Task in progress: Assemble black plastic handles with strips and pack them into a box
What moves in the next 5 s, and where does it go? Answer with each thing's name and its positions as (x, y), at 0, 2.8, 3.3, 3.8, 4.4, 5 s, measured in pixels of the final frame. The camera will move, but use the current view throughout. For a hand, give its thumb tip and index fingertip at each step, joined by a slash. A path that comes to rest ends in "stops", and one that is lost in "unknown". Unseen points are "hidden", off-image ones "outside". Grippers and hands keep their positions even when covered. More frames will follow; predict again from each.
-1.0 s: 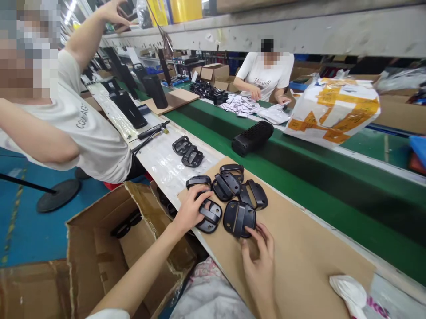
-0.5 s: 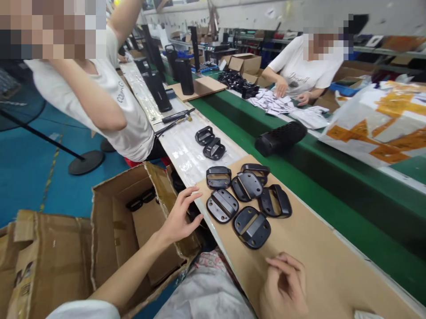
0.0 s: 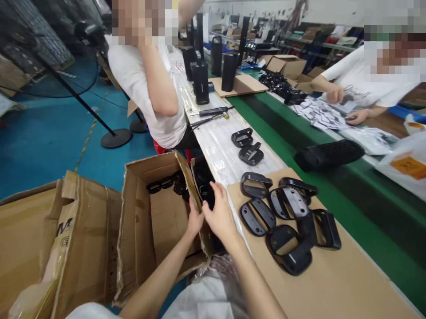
black plastic handle plate: hidden hidden hidden outside (398, 288) hidden
right hand: (208, 201)/(210, 183) (216, 179)/(213, 164) (207, 185)/(205, 178) outside unknown

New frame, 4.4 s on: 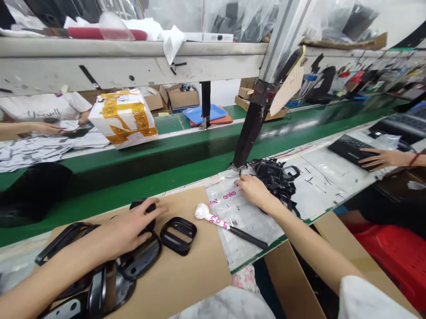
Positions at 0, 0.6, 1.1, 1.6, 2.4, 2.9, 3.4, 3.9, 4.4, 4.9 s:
black plastic handle plate: (143, 215) (148, 285) (195, 262) (207, 219) (205, 223) (210, 226) (213, 225) (208, 223) (208, 225) (210, 214)
black U-shaped strip: hidden (241, 172) (243, 171) (235, 183) (191, 224) (194, 228) (196, 226) (193, 229) (188, 234) (190, 220)
left hand: (146, 228)/(165, 212) (145, 246)/(140, 242) (194, 234)/(194, 231) (205, 201)/(206, 206) (193, 205)/(200, 206) (197, 208)/(203, 208) (200, 213)/(205, 206) (195, 211)/(199, 211) (185, 213)/(191, 227) (186, 227)/(197, 236)
right hand: (242, 187)/(237, 187) (246, 170)/(244, 170) (256, 167)/(254, 165) (242, 170)/(244, 170) (213, 201)/(210, 203) (218, 204)/(214, 206) (215, 203)/(211, 205) (214, 232)/(210, 195) (205, 239)/(202, 202) unknown

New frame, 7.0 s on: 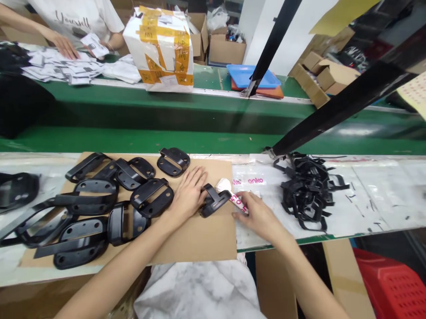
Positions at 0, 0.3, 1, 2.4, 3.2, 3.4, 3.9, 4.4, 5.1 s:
black plastic handle plate: (217, 203) (222, 190) (223, 184) (226, 180) (228, 175) (228, 186) (223, 183) stops
black U-shaped strip: (208, 191) (211, 183) (214, 175) (214, 164) (207, 172) (210, 177) (212, 177) stops
hammer with white wrapped head: (238, 203) (256, 209) (236, 212) (253, 213) (247, 201) (247, 202) (246, 200) (233, 206) (238, 205)
left hand: (204, 189)/(208, 174) (206, 182)/(210, 169) (211, 176)/(214, 165) (215, 172)/(214, 177) (204, 177)/(209, 186) (210, 181)/(211, 177) (207, 179)/(211, 167) (207, 180)/(213, 169) (207, 180)/(213, 170)
right hand: (240, 206)/(238, 198) (251, 202)/(246, 204) (237, 215)/(231, 198) (246, 214)/(246, 214) (228, 196)/(242, 215) (229, 196)/(241, 214) (242, 188)/(236, 190) (235, 209)/(232, 193) (235, 208)/(232, 192)

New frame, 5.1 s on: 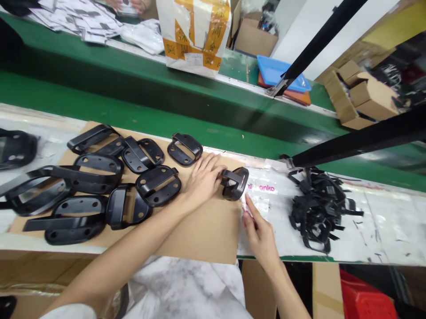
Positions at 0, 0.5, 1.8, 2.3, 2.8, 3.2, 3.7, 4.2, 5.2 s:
black plastic handle plate: (236, 183) (232, 184) (50, 126) outside hidden hidden hidden hidden hidden
black plastic handle plate: (185, 150) (185, 150) (185, 150) (185, 150) (185, 150) (185, 150) (210, 171) (231, 182) (222, 167)
black U-shaped strip: (225, 175) (221, 175) outside outside hidden hidden hidden hidden hidden
black U-shaped strip: hidden hidden hidden hidden hidden (305, 177) (299, 170) (306, 168) (221, 174)
hammer with white wrapped head: (248, 211) (256, 210) hidden hidden (255, 206) (272, 220) stops
left hand: (217, 176)/(225, 167) (219, 172)/(223, 172) outside outside (119, 141)/(125, 128) (177, 142)/(183, 130) (222, 161)/(212, 148) (245, 184)/(239, 180) (221, 157)/(225, 159)
right hand: (243, 213)/(241, 195) (254, 215)/(253, 197) unknown

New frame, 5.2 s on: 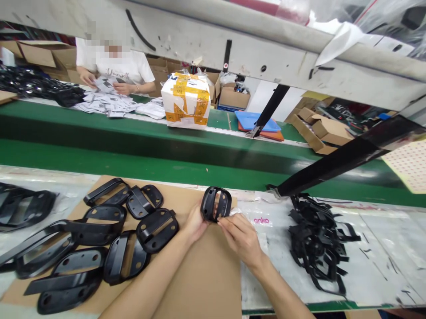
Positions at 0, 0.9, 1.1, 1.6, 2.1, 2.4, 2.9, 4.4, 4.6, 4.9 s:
black plastic handle plate: (216, 205) (234, 221) (243, 215) (249, 211) (246, 211) (238, 198) (232, 197) stops
black U-shaped strip: (214, 213) (218, 217) (228, 211) (231, 206) (228, 203) (221, 190) (214, 191) stops
left hand: (213, 196)/(217, 198) (224, 203)/(225, 210) (230, 210)/(233, 212) (234, 219)/(231, 209) (232, 216)/(229, 208) (222, 201)/(220, 197) (222, 202)/(216, 199) (220, 200)/(215, 199) (213, 194)/(216, 201) (215, 195)/(217, 203)
right hand: (224, 223)/(215, 221) (232, 220)/(237, 194) (236, 214)/(246, 194) (240, 211)/(257, 192) (242, 209)/(254, 194) (231, 196)/(246, 183) (227, 196)/(239, 182) (226, 200)/(238, 182) (229, 198)/(237, 180) unknown

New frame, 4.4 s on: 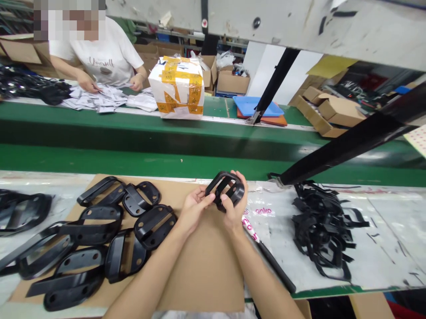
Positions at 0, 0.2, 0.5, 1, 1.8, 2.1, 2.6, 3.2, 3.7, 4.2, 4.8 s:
black plastic handle plate: (228, 191) (230, 189) (229, 189) (230, 190) (233, 189) (231, 191) (231, 189) (224, 192) (215, 195) stops
black U-shaped strip: (210, 186) (212, 187) (214, 186) (214, 186) (217, 184) (215, 184) (215, 185) (209, 186) (201, 186) (199, 187) (199, 195)
left hand: (217, 194)/(212, 193) (209, 188)/(214, 195) (212, 189)/(215, 197) (213, 190)/(215, 197) (224, 199)/(216, 194) (218, 194)/(213, 193) (212, 189)/(215, 196) (213, 191)/(214, 190) (206, 185)/(203, 188) (209, 185)/(205, 188) (201, 181)/(204, 192)

